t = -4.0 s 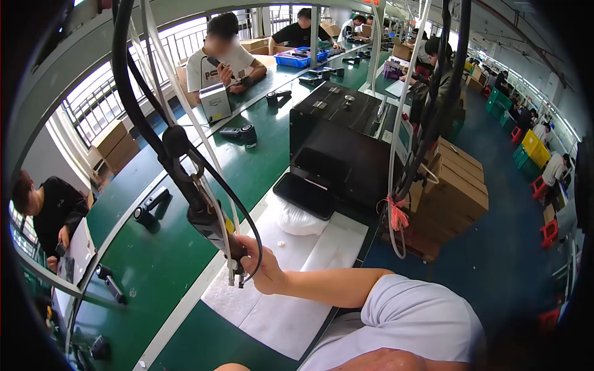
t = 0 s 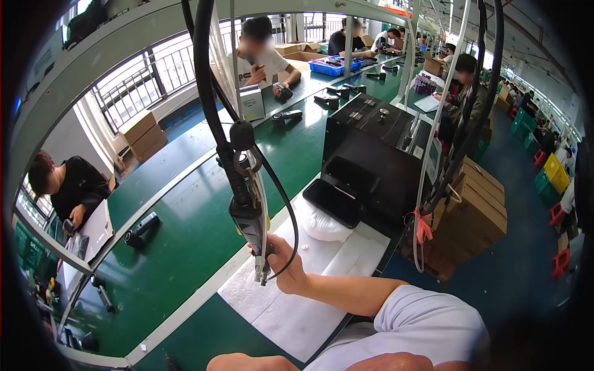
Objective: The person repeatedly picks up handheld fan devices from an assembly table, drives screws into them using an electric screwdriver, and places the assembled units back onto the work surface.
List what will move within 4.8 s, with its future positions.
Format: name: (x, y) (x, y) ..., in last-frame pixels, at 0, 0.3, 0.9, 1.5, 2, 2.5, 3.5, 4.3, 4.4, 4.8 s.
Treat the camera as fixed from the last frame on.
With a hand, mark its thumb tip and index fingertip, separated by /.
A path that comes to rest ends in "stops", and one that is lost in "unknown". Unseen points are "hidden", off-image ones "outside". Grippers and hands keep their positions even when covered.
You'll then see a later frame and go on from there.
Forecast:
hanging electric screwdriver with yellow lever: hidden (253, 220) (284, 203) (257, 209) (256, 212) (257, 210) (320, 234) (284, 273) (282, 273) (296, 262)
black handheld fan: (227, 167) (227, 167) (227, 167) (227, 167) (223, 170) (176, 196) (260, 289) (253, 290) (254, 290) (259, 288)

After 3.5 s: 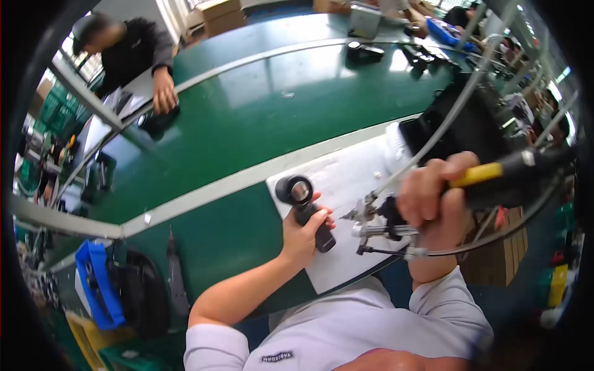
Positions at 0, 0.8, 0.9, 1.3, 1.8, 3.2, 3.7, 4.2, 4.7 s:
hanging electric screwdriver with yellow lever: (455, 188) (378, 211) (373, 210) (400, 206) (395, 200) (405, 216) (383, 216) (362, 219) (396, 217)
black handheld fan: (305, 208) (291, 205) (291, 205) (297, 205) (288, 205) (280, 194) (279, 194) (278, 194) (271, 195)
left hand: (323, 212)/(317, 196) (317, 211)/(315, 200) (317, 213)/(316, 197) (318, 212)/(318, 193) (319, 206)/(318, 197) (307, 196)/(311, 179) (306, 205)/(313, 185) (304, 205)/(313, 187) (295, 200)/(309, 182)
right hand: (446, 195)/(442, 170) (414, 226)/(400, 191) (406, 226)/(394, 195) (447, 219)/(432, 183) (444, 217)/(426, 175) (454, 224)/(435, 191) (424, 231)/(406, 202) (399, 231)/(387, 200) (438, 232)/(423, 199)

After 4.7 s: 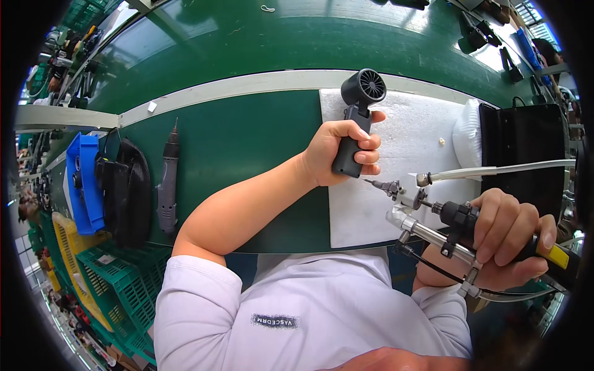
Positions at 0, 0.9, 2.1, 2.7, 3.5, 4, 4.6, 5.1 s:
hanging electric screwdriver with yellow lever: (509, 237) (487, 214) (512, 102) (510, 112) (508, 111) (488, 105) (479, 78) (480, 79)
black handheld fan: (357, 119) (354, 117) outside stops
black handheld fan: hidden hidden (446, 9) (446, 9) (446, 9) (446, 9) (446, 9) (429, 8)
left hand: (362, 133)/(383, 118) (364, 138)/(382, 118) (321, 29)/(320, 14) (344, 49)/(347, 47) (341, 49)/(344, 48) (344, 51)/(346, 48) (429, 23)/(408, 0) (417, 13)/(400, 4)
right hand: (537, 282)/(545, 241) (523, 245)/(514, 208) (480, 127)/(470, 94) (476, 137)/(476, 97) (476, 136)/(469, 96) (469, 134)/(465, 100) (475, 133)/(493, 106) (476, 130)/(491, 104)

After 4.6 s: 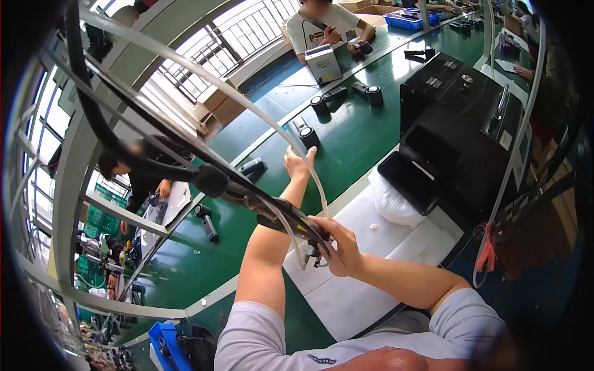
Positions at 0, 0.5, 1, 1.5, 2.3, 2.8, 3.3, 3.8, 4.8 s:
hanging electric screwdriver with yellow lever: (288, 221) (290, 218) (316, 214) (309, 292) (293, 290) (288, 290) (310, 292) (291, 285) (324, 289)
black handheld fan: (305, 134) (291, 154) (276, 269) (293, 280) (295, 276) (296, 276) (290, 276) (289, 277) (281, 270)
left hand: (312, 150)/(292, 147) (295, 158)/(287, 159) (290, 255)/(294, 247) (315, 273)/(314, 261) (315, 275)/(314, 267) (315, 276)/(314, 262) (310, 272)/(308, 259) (311, 271)/(311, 263) (286, 257)/(303, 251)
right hand: (321, 241)/(314, 217) (320, 239)/(314, 216) (306, 246)/(305, 222) (309, 305)/(307, 272) (295, 309)/(284, 284) (287, 308)/(287, 287) (308, 324)/(302, 293) (294, 305)/(286, 277) (331, 309)/(312, 285)

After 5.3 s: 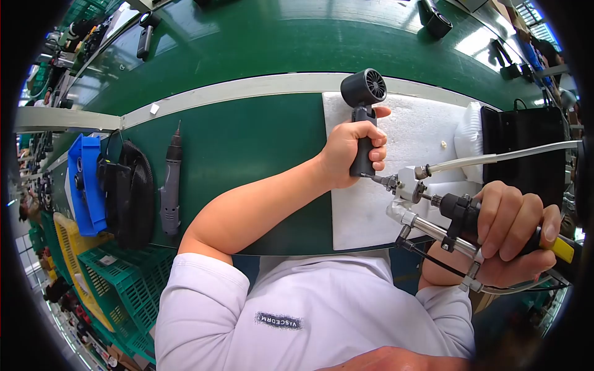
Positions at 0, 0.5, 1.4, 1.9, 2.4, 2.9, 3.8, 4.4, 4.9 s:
hanging electric screwdriver with yellow lever: (512, 228) (492, 215) (502, 214) (498, 218) (548, 201) (490, 83) (503, 116) (539, 242) (515, 219)
black handheld fan: (363, 119) (365, 119) (361, 115) (363, 116) (303, 15) (232, 2) stops
black handheld fan: (434, 19) (434, 19) (434, 19) (434, 19) (434, 19) (434, 19) (401, 67) (377, 146) (374, 144)
left hand: (379, 134)/(387, 115) (377, 138)/(388, 122) (369, 128)/(386, 114) (370, 131)/(386, 116) (310, 41)/(301, 19) outside (332, 37)/(360, 49) (395, 159)/(393, 138) (390, 159)/(390, 146)
right hand: (546, 278)/(547, 233) (528, 262)/(523, 217) (540, 255)/(534, 214) (535, 243)/(519, 209) (540, 232)/(535, 156) (477, 126)/(486, 100) (476, 141)/(486, 119) (561, 286)/(570, 243) (543, 273)/(547, 224)

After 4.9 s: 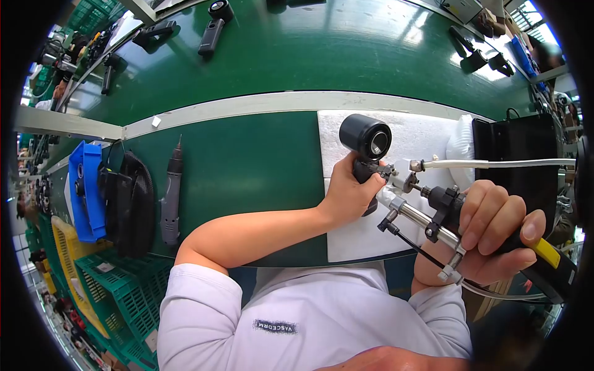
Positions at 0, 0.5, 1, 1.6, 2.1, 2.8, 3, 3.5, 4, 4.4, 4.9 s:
hanging electric screwdriver with yellow lever: (497, 227) (507, 240) (507, 228) (491, 230) (538, 255) (495, 239) (485, 238) (467, 232) (492, 240) (476, 229) (470, 232)
black handheld fan: (365, 161) (367, 161) (361, 160) (360, 159) (363, 147) (352, 136) stops
left hand: (381, 174)/(381, 162) (379, 173)/(382, 153) (386, 169)/(386, 157) (379, 163)/(384, 157) (385, 137)/(374, 140) (365, 155)/(376, 136) (365, 155)/(377, 136) (363, 156)/(380, 140) (353, 149)/(379, 133) (352, 147)/(378, 131) (357, 150)/(379, 134)
right hand: (528, 276)/(529, 230) (536, 285)/(543, 240) (538, 273)/(543, 224) (514, 267)/(510, 228) unknown

